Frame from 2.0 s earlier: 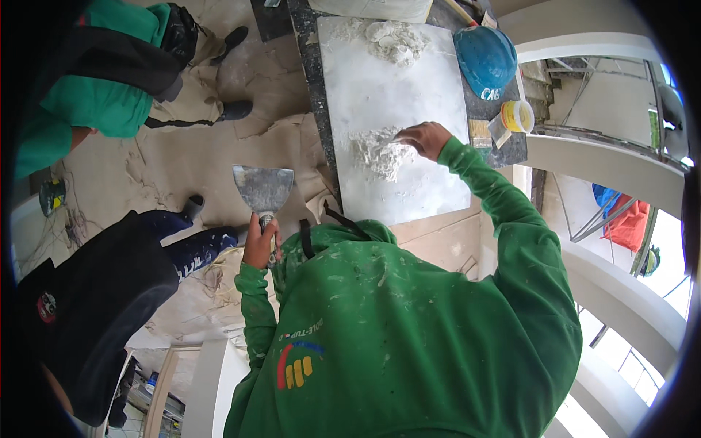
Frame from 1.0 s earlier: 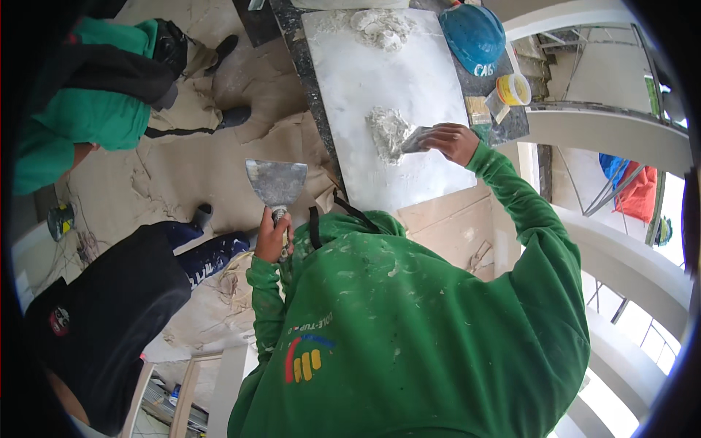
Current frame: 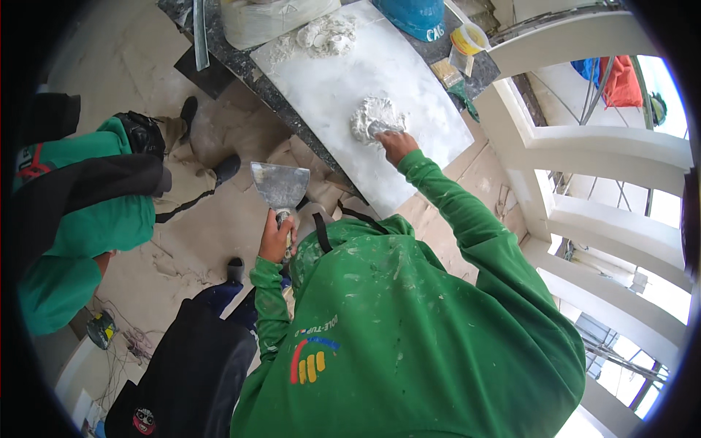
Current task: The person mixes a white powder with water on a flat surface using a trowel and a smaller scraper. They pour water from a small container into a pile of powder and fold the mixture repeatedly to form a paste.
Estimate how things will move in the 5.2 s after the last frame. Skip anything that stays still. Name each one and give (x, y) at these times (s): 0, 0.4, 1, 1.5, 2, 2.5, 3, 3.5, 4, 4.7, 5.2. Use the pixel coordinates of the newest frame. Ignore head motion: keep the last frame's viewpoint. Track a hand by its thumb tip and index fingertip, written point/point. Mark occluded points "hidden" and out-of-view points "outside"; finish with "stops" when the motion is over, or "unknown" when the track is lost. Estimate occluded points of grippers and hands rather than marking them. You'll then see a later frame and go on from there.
wide metal trowel with handle: (282, 192) (272, 192) (279, 175) (363, 154) (436, 163) (460, 157) (452, 147) (456, 164) (385, 132) (403, 185) (415, 189)
small rectangular scraper: (382, 130) (411, 155) (390, 100) (428, 118) (476, 164) (480, 129) (458, 137) (435, 145) (414, 154) (422, 142) (474, 167)
left hand: (291, 216)/(288, 212) (284, 219)/(282, 214) (289, 204)/(286, 201) (350, 181)/(353, 184) (403, 178)/(422, 170) (420, 175)/(442, 166) (414, 169)/(436, 159) (416, 183)/(436, 175) (389, 166)/(386, 160) (375, 203)/(372, 207) (381, 208)/(394, 208)
right hand: (392, 135)/(380, 128) (421, 157)/(420, 154) (404, 109)/(397, 100) (440, 132)/(441, 119) (475, 174)/(476, 159) (477, 170)/(482, 152) (471, 162)/(472, 148) (459, 155)/(442, 147) (429, 179)/(419, 159) (428, 133)/(415, 127) (463, 153)/(450, 154)

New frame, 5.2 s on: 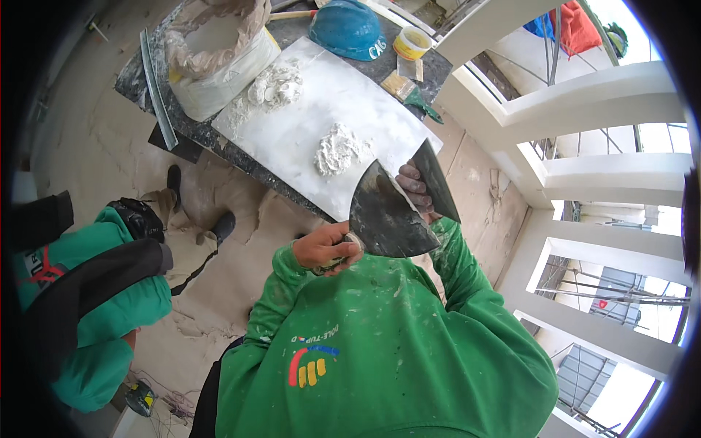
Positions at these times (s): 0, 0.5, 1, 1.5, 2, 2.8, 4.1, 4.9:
wide metal trowel with handle: (383, 219) (343, 182) (368, 223) (309, 194) (288, 232) (287, 237) (259, 253) (258, 246)
small rectangular scraper: (436, 181) (447, 190) (418, 192) (382, 160) (334, 225) (332, 230) (304, 254) (305, 250)
small yellow plastic container: (412, 44) (412, 44) (412, 44) (412, 44) (412, 44) (396, 50) (351, 121) (370, 102)
left hand: (356, 246)/(369, 241) (340, 223)/(340, 220) (355, 254)/(357, 244) (354, 210)/(333, 204) (339, 234)/(308, 237) (339, 237)/(305, 239) (307, 261)/(281, 256) (306, 256)/(280, 250)
right hand: (422, 170)/(409, 175) (444, 203)/(441, 189) (431, 187)/(425, 176) (394, 161)/(388, 162) (424, 54)/(426, 62) (415, 52)/(407, 51) (373, 124)/(372, 102) (394, 102)/(385, 105)

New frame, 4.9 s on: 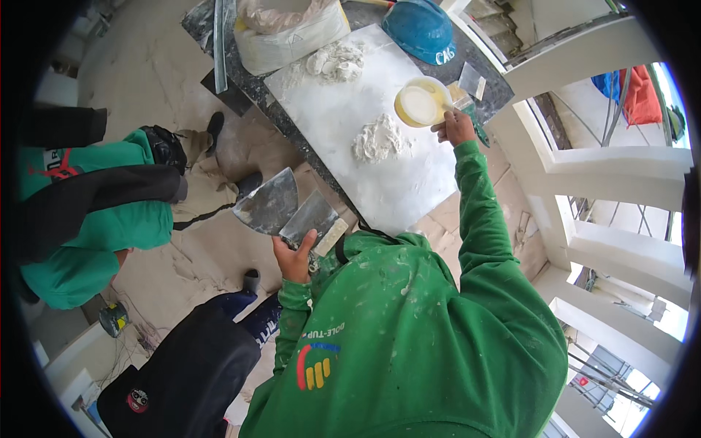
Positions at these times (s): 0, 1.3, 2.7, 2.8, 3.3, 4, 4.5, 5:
wide metal trowel with handle: (271, 206) (326, 170) (269, 237) (270, 241) (285, 257) (280, 260) (309, 205) (293, 188)
small rectangular scraper: (314, 224) (374, 180) (414, 114) (410, 105) (389, 163) (352, 171) (410, 145) (402, 211)
small yellow plastic container: (423, 103) (475, 51) stops
left hand: (313, 231)/(290, 217) (377, 187)/(347, 177) (313, 243)/(292, 239) (314, 247)/(293, 245) (332, 254)/(312, 258) (333, 259)/(314, 261) (353, 225)/(328, 219) (329, 223)/(311, 212)
right hand: (447, 110)/(438, 110) (443, 111)/(435, 103) (416, 104)/(415, 99) (411, 95)/(412, 95) (400, 173)/(390, 174) (362, 174)/(357, 178) (423, 146)/(411, 141) (409, 217)/(409, 219)

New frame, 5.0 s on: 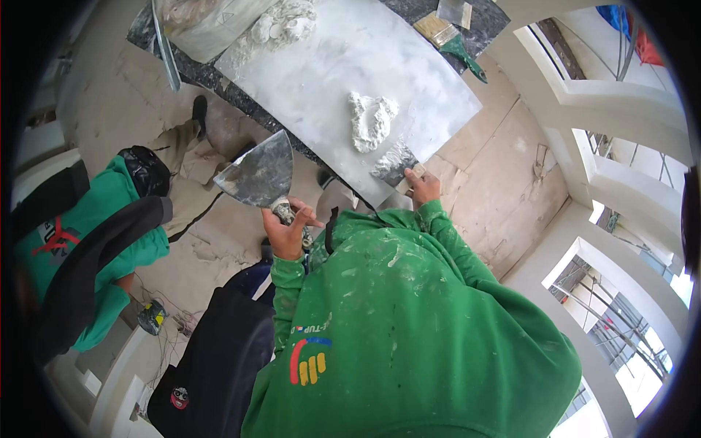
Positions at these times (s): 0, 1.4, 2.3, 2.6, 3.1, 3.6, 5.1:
wide metal trowel with handle: (261, 177) (226, 196) (229, 190) (228, 191) (234, 189) (240, 182) (260, 221)
small rectangular scraper: (398, 165) (402, 87) (389, 87) (388, 90) (383, 81) (438, 151) (340, 98)
left hand: (306, 206)/(287, 197) (266, 222)/(251, 213) (271, 219)/(255, 207) (271, 219)/(256, 208) (276, 219)/(260, 204) (280, 215)/(263, 198) (308, 231)/(290, 229)
right hand: (406, 171)/(407, 173) (409, 86)/(415, 82) (403, 88)/(393, 80) (404, 97)/(390, 87) (398, 90)/(389, 81) (450, 150)/(453, 147) (360, 99)/(347, 99)

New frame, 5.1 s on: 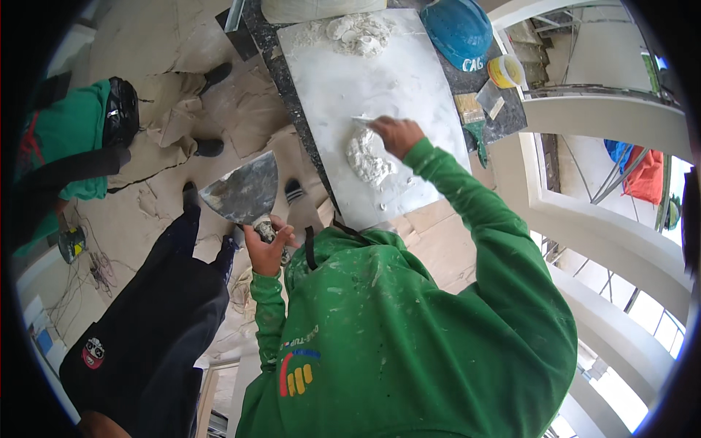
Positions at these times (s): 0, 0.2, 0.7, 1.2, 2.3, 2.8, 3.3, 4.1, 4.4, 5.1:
wide metal trowel with handle: (245, 194) (243, 206) (255, 237) (253, 239) (276, 172) (280, 148) (258, 149) (429, 173) (388, 147) (389, 195)
small rectangular scraper: (366, 123) (377, 131) (337, 130) (370, 118) (428, 176) (394, 180) (417, 149) (478, 217) (416, 185) (422, 159)
left hand: (288, 225)/(270, 216) (287, 232)/(269, 224) (301, 253)/(281, 246) (299, 253)/(277, 244) (311, 215)/(293, 201) (295, 202)/(284, 181) (270, 195)/(267, 178) (385, 192)/(410, 184) (379, 183)/(379, 176) (357, 208)/(365, 206)
right hand: (382, 133)/(371, 126) (400, 134)/(392, 130) (346, 137)/(335, 127) (374, 123)/(366, 115) (436, 184)/(437, 178) (397, 180)/(400, 182) (428, 159)/(431, 151) (476, 235)/(482, 221) (415, 218)/(414, 196) (436, 149)/(421, 132)

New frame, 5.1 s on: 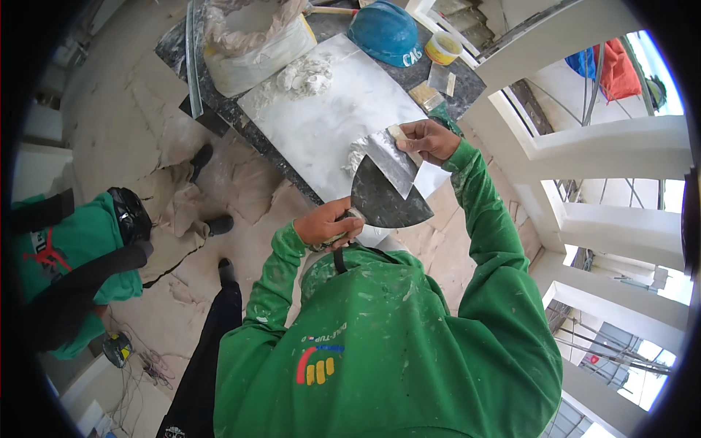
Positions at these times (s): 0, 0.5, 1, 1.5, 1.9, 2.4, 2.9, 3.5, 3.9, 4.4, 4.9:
wide metal trowel with handle: (380, 200) (327, 200) (292, 213) (355, 222) (344, 180) (323, 218) (378, 217) (394, 191) (400, 199) (280, 186) (267, 203)
small rectangular scraper: (394, 159) (429, 150) (366, 228) (411, 215) (424, 205) (376, 164) (420, 189) (424, 182) (427, 176) (406, 185) (388, 187)
left hand: (358, 221)/(365, 218) (317, 230)/(322, 222) (290, 238)/(293, 232) (327, 245)/(347, 238) (338, 215)/(340, 217) (320, 245)/(316, 244) (358, 242)/(357, 247) (357, 217)/(383, 207) (362, 221)/(388, 217) (275, 215)/(283, 200) (270, 231)/(273, 217)
right hand: (400, 145)/(385, 136) (433, 155)/(432, 148) (372, 244)/(367, 234) (415, 236)/(414, 215) (431, 232)/(425, 211) (384, 173)/(377, 166) (422, 176)/(418, 172) (411, 198)/(402, 176) (413, 190)/(417, 167) (410, 190)/(407, 181) (393, 190)/(394, 186)

